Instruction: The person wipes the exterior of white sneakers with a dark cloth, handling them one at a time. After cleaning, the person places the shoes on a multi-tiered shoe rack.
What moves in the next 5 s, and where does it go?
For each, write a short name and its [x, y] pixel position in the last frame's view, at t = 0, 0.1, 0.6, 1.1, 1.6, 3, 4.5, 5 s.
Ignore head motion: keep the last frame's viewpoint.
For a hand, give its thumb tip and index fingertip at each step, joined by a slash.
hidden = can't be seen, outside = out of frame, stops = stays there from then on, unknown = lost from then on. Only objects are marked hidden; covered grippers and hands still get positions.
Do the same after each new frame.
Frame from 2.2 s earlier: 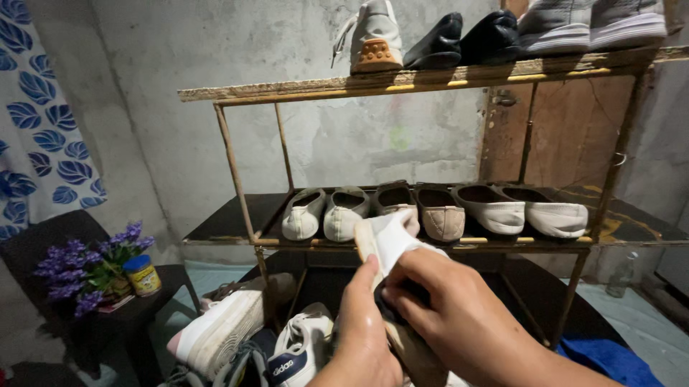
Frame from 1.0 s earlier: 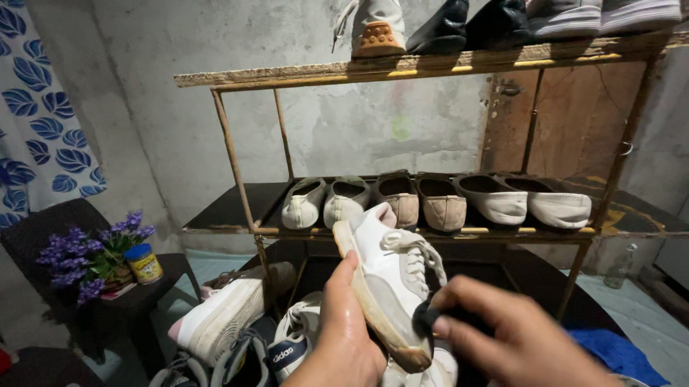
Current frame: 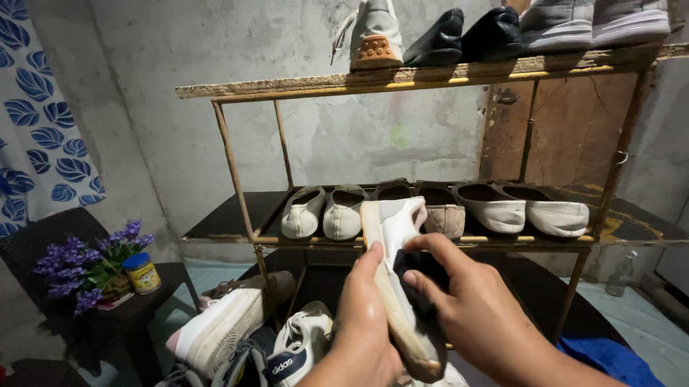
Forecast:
white sneaker with grey toe and gum sole: [396, 282] [393, 276] [395, 271] [424, 277] [418, 275] [414, 277] [385, 303] [357, 294]
dark cloth: [422, 279] [423, 308] [441, 330] [483, 290] [476, 312] [445, 334] [433, 363] [382, 347]
left hand: [375, 244]/[407, 246] [366, 238]/[400, 249] [358, 244]/[400, 240] [381, 260]/[427, 250] [378, 261]/[422, 255] [384, 276]/[429, 275] [350, 291]/[388, 284] [323, 287]/[351, 281]
right hand: [413, 280]/[415, 255] [403, 294]/[399, 270] [428, 319]/[422, 300] [461, 269]/[460, 262] [469, 285]/[467, 284] [443, 329]/[445, 304] [416, 321]/[423, 318] [365, 341]/[369, 317]

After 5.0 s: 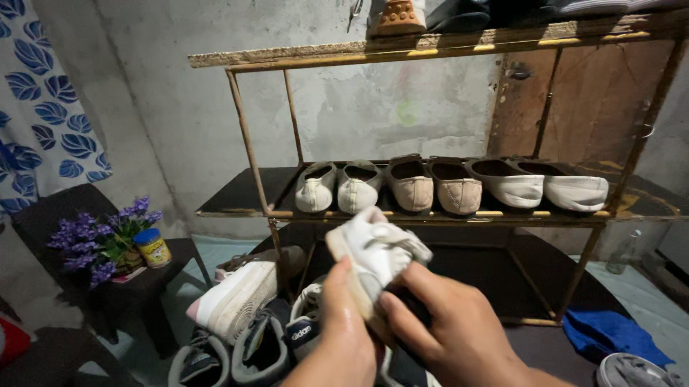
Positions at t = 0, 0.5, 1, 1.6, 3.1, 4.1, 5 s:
white sneaker with grey toe and gum sole: [377, 267] [347, 262] [312, 255] [308, 252] [312, 263] [418, 251] [485, 317]
dark cloth: [409, 314] [355, 324] [318, 304] [308, 287] [276, 322] [478, 334] [513, 268]
left hand: [343, 259]/[370, 254] [320, 253]/[356, 252] [288, 244]/[313, 245] [287, 238]/[317, 240] [285, 241]/[314, 243] [382, 224]/[433, 231] [461, 278]/[464, 260]
right hand: [392, 308]/[395, 286] [345, 294]/[360, 286] [308, 277]/[326, 271] [300, 255]/[310, 244] [271, 303]/[286, 292] [470, 293]/[467, 295] [486, 236]/[504, 230]

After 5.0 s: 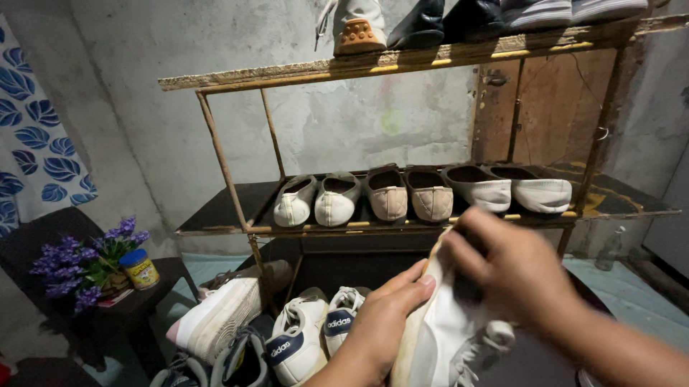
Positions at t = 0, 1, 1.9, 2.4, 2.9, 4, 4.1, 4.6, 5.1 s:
white sneaker with grey toe and gum sole: [447, 322] [446, 305] [442, 312] [407, 262] [402, 271] [406, 301] [401, 305] [399, 305] [395, 298]
dark cloth: [468, 274] [505, 256] [472, 259] [420, 305] [417, 316] [450, 357] [461, 364] [477, 345] [459, 320]
left hand: [422, 285]/[429, 268] [425, 297]/[391, 252] [446, 285]/[393, 259] [399, 241]/[381, 256] [386, 232]/[373, 261] [353, 260]/[408, 271] [337, 263]/[384, 280] [332, 262]/[391, 264] [318, 258]/[380, 249]
right hand: [442, 244]/[460, 237] [487, 210]/[476, 229] [450, 220]/[464, 215] [418, 278]/[429, 269] [413, 290]/[426, 284] [436, 326]/[433, 315] [438, 354]/[445, 349] [451, 305]/[457, 320] [437, 283]/[443, 296]

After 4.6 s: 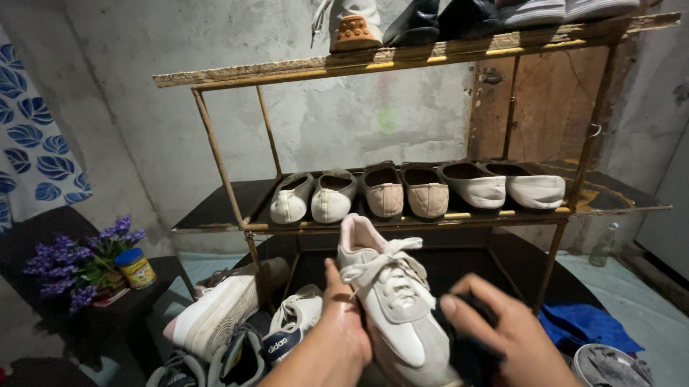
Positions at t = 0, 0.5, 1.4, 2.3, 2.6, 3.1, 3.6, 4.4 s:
white sneaker with grey toe and gum sole: [393, 301] [389, 294] [375, 297] [367, 287] [378, 279] [380, 298] [333, 184] [225, 27]
dark cloth: [470, 339] [452, 314] [436, 350] [429, 349] [405, 336] [423, 340] [442, 293] [397, 253]
left hand: [327, 259]/[385, 261] [312, 255]/[374, 246] [317, 247]/[364, 244] [306, 243]/[355, 230] [327, 252]/[374, 261] [320, 246]/[369, 247] [257, 154]/[290, 158] [232, 44]/[165, 53]
right hand: [444, 300]/[451, 314] [430, 277]/[437, 291] [423, 348]/[417, 327] [420, 340]/[413, 330] [394, 332]/[393, 314] [411, 351]/[413, 331] [430, 251]/[427, 249] [380, 221]/[381, 228]

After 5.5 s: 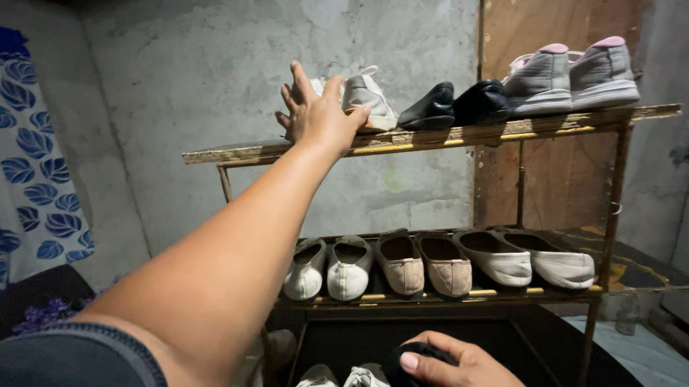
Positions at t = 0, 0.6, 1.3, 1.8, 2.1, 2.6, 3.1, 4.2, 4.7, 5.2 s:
white sneaker with grey toe and gum sole: [314, 102] [328, 104] [327, 123] stops
dark cloth: [415, 363] [421, 375] outside outside outside outside outside outside outside outside
left hand: [364, 115]/[338, 82] [343, 114]/[298, 67] outside outside outside outside/[452, 371] [428, 372]/outside outside outside outside
right hand: [408, 356]/[402, 357] [413, 365]/[406, 368] outside outside outside outside/[451, 384] [497, 368]/[499, 377] outside outside outside

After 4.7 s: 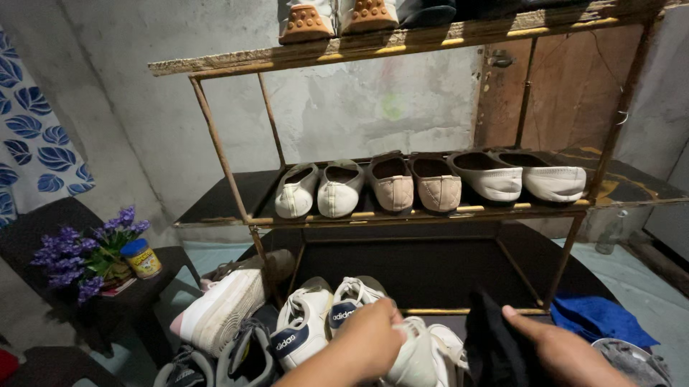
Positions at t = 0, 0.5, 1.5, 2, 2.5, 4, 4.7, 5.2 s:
dark cloth: [495, 344] [441, 340] [483, 351] [489, 349] [525, 367] [544, 331] [559, 340] [563, 325]
plain off-white shoe: [412, 355] [419, 366] [335, 292] [335, 295] stops
white sneaker with black star: [446, 358] [446, 358] [446, 358] [446, 358] [448, 368] [577, 374] [597, 369] [599, 358]
left hand: [406, 335]/[398, 327] [420, 338]/[423, 330] [331, 275]/[333, 271] [357, 258]/[346, 244] outside [537, 287]/[528, 330] [537, 282]/[531, 331] [530, 275]/[526, 324]
right hand: [507, 316]/[507, 338] [448, 342]/[439, 328] [491, 347]/[492, 344] [497, 341]/[499, 341] [530, 359]/[529, 356] [549, 327]/[544, 307] [577, 312]/[576, 298] [571, 304]/[547, 280]

